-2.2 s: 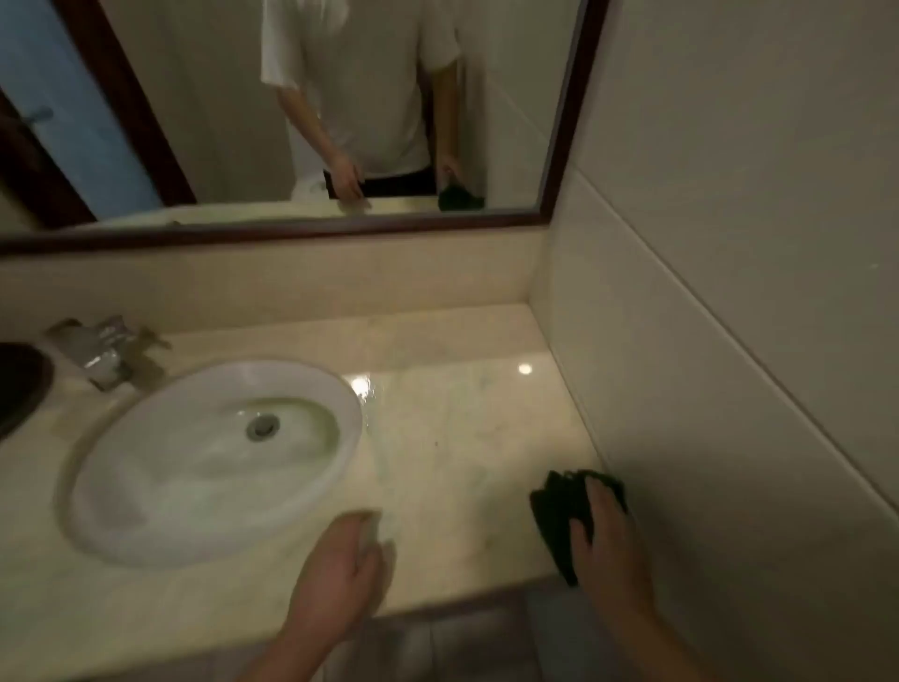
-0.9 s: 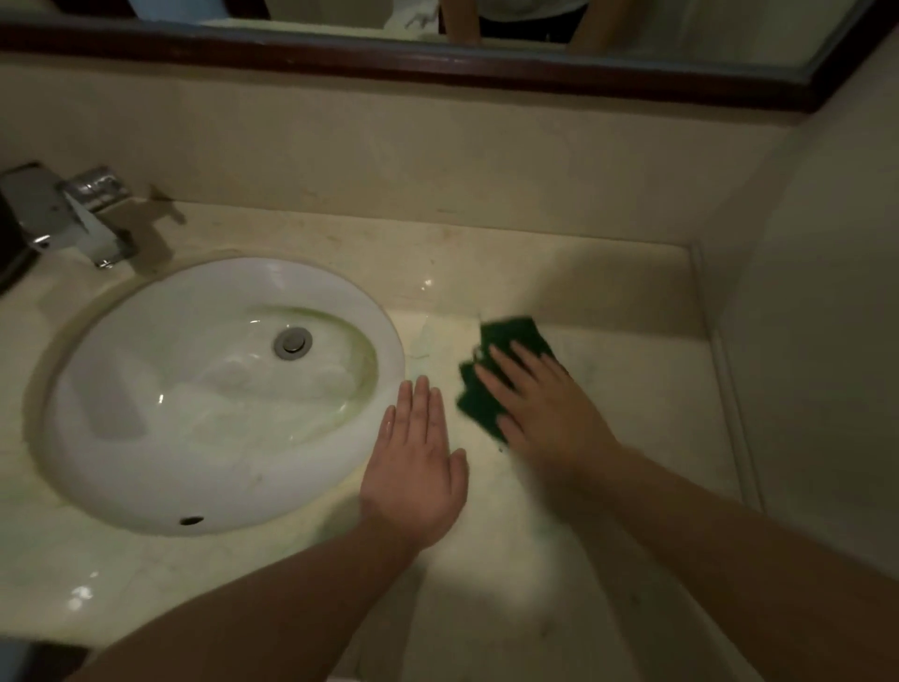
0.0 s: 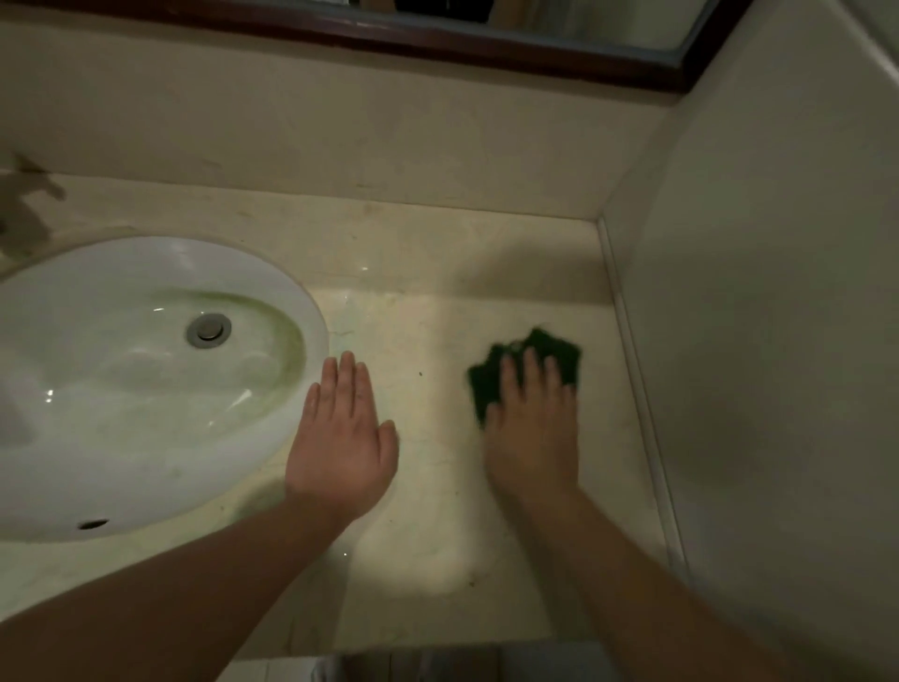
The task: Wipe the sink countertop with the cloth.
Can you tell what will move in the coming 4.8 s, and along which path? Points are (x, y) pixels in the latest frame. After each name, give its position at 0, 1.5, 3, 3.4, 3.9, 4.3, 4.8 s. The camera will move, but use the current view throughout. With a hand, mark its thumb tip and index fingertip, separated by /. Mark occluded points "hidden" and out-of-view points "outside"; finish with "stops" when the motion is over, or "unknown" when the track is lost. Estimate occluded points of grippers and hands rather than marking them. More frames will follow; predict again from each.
green cloth: (524, 377) (568, 509) (481, 395) (435, 337) (376, 259) (361, 373) (409, 356)
left hand: (385, 418)/(355, 362) (373, 498)/(357, 429) (373, 495)/(353, 425) (470, 358)/(442, 305) (410, 262)/(372, 230) (399, 386)/(364, 340) (448, 369)/(416, 320)
right hand: (497, 406)/(513, 360) (539, 551)/(553, 512) (462, 429)/(468, 374) (508, 318)/(507, 285) (505, 321)/(509, 289) (489, 301)/(495, 273) (483, 360)/(499, 321)

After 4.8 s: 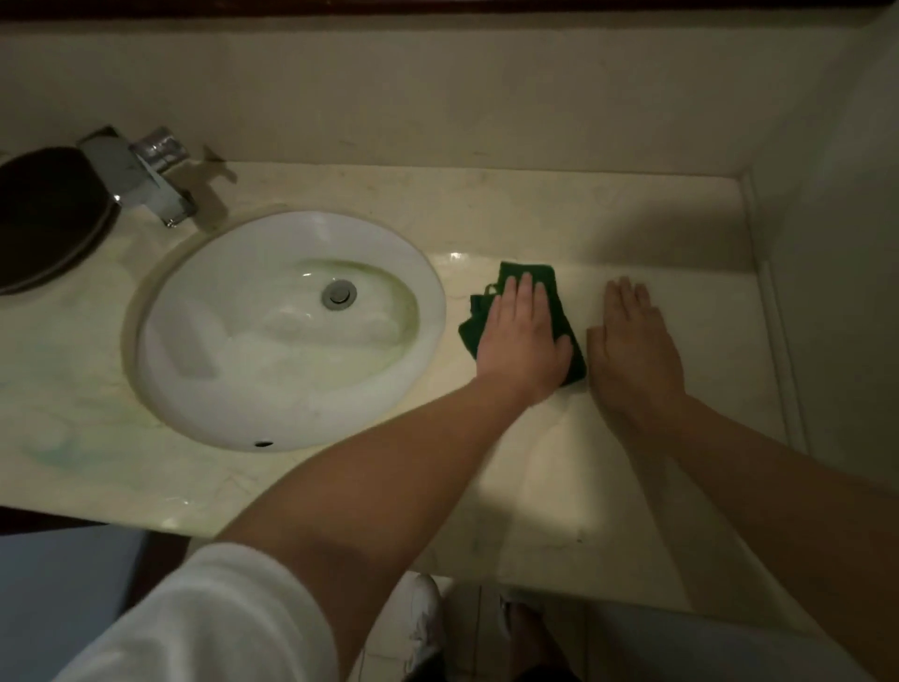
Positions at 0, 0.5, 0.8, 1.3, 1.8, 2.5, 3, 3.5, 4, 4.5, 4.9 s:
green cloth: (521, 321) (402, 460) (566, 493) (318, 490) (410, 506) (196, 481) (190, 475) (92, 438) (67, 384) (98, 329) (54, 306)
left hand: (561, 335)/(530, 286) (443, 482)/(425, 419) (607, 542)/(600, 467) (349, 514)/(355, 448) (351, 509)/(366, 455) (140, 453)/(139, 398) (25, 390)/(10, 348) (21, 389)/(12, 347) outside (121, 355)/(129, 307) (76, 316)/(76, 275)
right hand: (598, 328)/(617, 288) (575, 384)/(591, 338) (631, 497)/(649, 450) (502, 505)/(539, 452) (414, 487)/(437, 430) (146, 479)/(186, 429) (160, 475)/(215, 433) (67, 459)/(95, 407) (43, 396)/(80, 351) (123, 422)/(162, 389) (118, 418)/(151, 388)

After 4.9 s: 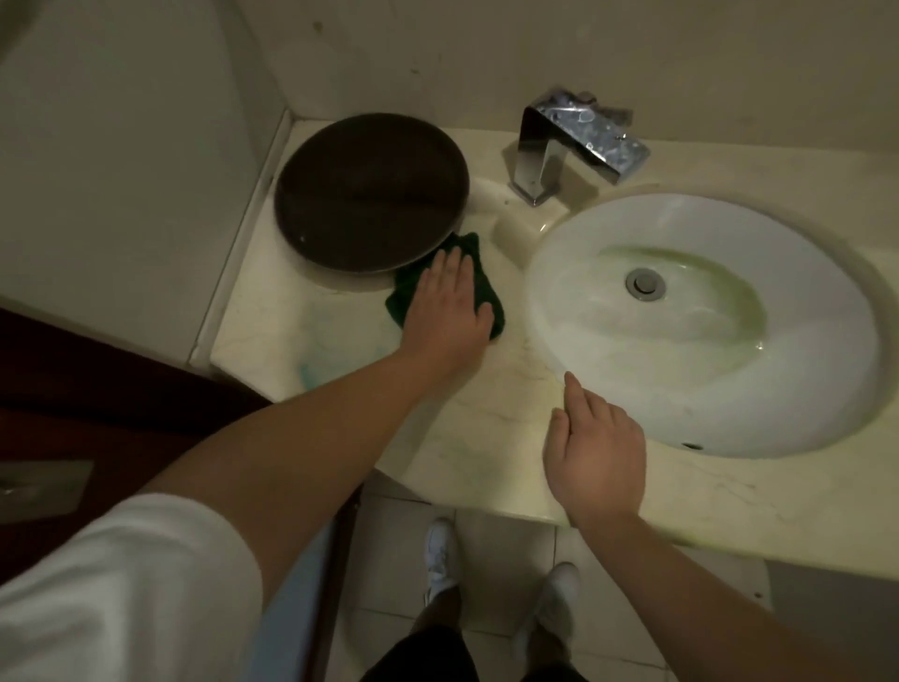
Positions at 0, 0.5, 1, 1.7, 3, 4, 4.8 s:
green cloth: (445, 288) (468, 374) (569, 453) (449, 404) (390, 375) (512, 355) (463, 428)
left hand: (482, 300)/(462, 255) (512, 398)/(487, 343) (602, 502)/(608, 434) (494, 453)/(485, 387) (429, 409)/(414, 352) (561, 388)/(543, 336) (513, 450)/(470, 396)
right hand: (564, 414)/(573, 381) (583, 422)/(580, 385) (646, 489)/(679, 449) (511, 395)/(530, 352) (465, 383)/(484, 338) (583, 428)/(594, 390) (598, 421)/(598, 387)

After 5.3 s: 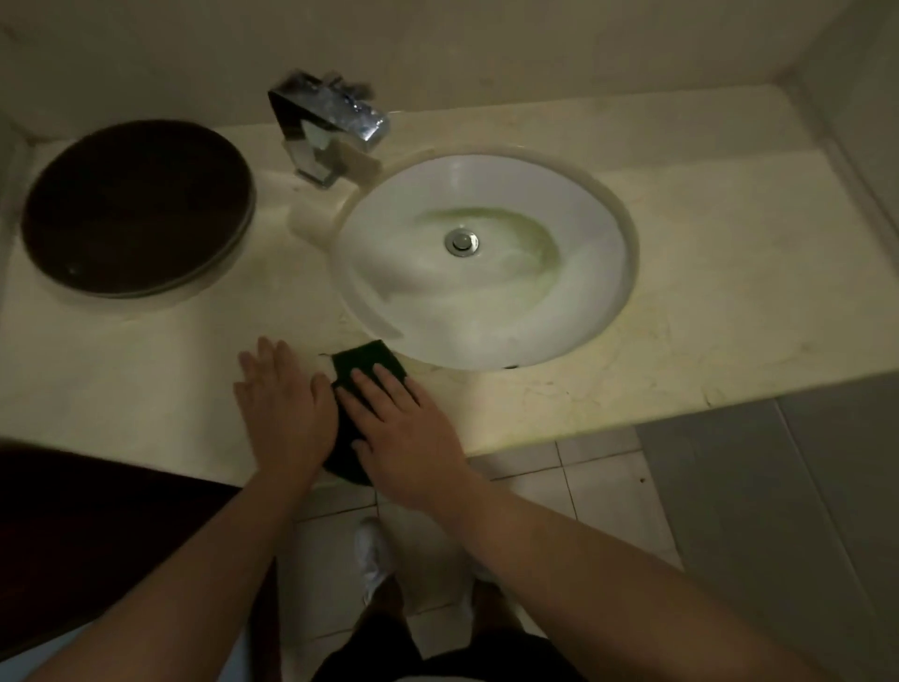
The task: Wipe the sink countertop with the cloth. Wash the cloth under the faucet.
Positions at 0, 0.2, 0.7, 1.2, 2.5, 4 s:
green cloth: (368, 405) (436, 403) (504, 391) (414, 389) (505, 127) (404, 186)
left hand: (311, 378)/(272, 347) (334, 382)/(277, 349) (329, 378)/(277, 350) (329, 373)/(324, 338) (427, 216)/(406, 183) (381, 149)/(396, 152)
right hand: (360, 441)/(351, 390) (429, 424)/(434, 366) (464, 395)/(521, 356) (440, 369)/(412, 364) (488, 93)/(475, 71) (364, 70)/(357, 76)

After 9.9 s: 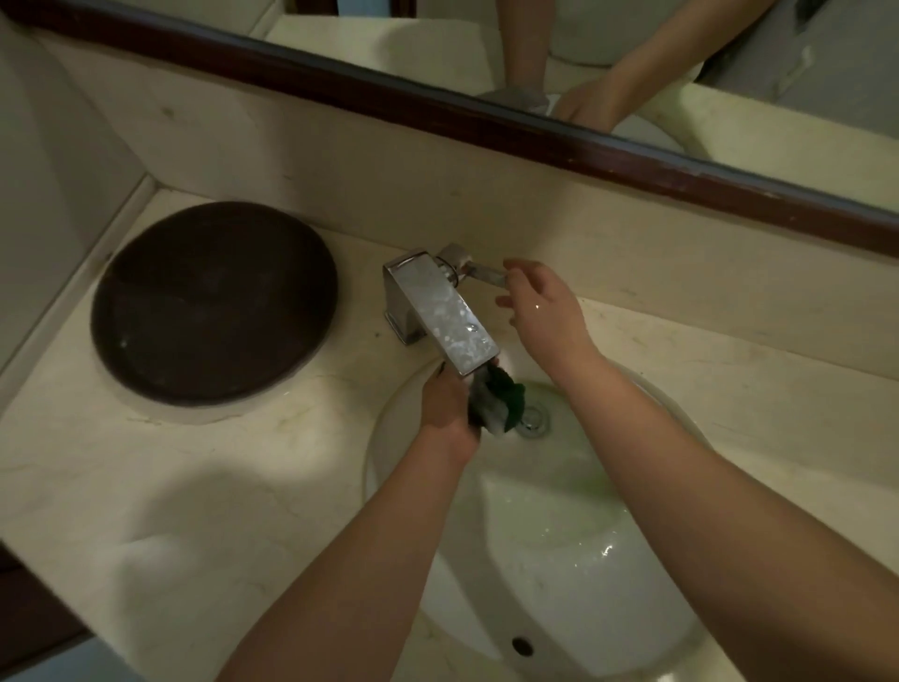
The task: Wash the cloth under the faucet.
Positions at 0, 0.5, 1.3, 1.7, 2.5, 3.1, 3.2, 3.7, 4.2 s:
green cloth: (497, 399) (491, 418) (648, 529) (649, 498) (645, 507) (726, 556) (713, 544) (683, 506) (830, 587)
chrome faucet lever: (486, 274) (485, 291) (514, 329) stops
left hand: (475, 354)/(484, 356) (495, 377)/(489, 379) (687, 463)/(687, 503) (669, 467)/(685, 499) (686, 489)/(657, 476) (701, 530)/(742, 480) (688, 520)/(707, 483) (647, 512)/(663, 497) (776, 547)/(844, 542)
right hand: (511, 269)/(498, 263) (508, 290)/(486, 295) (598, 592)/(604, 577) (619, 522)/(640, 565) (644, 543)/(646, 540) (721, 616)/(772, 634) (713, 591)/(757, 616) (680, 524)/(683, 527) (847, 470)/(744, 618)

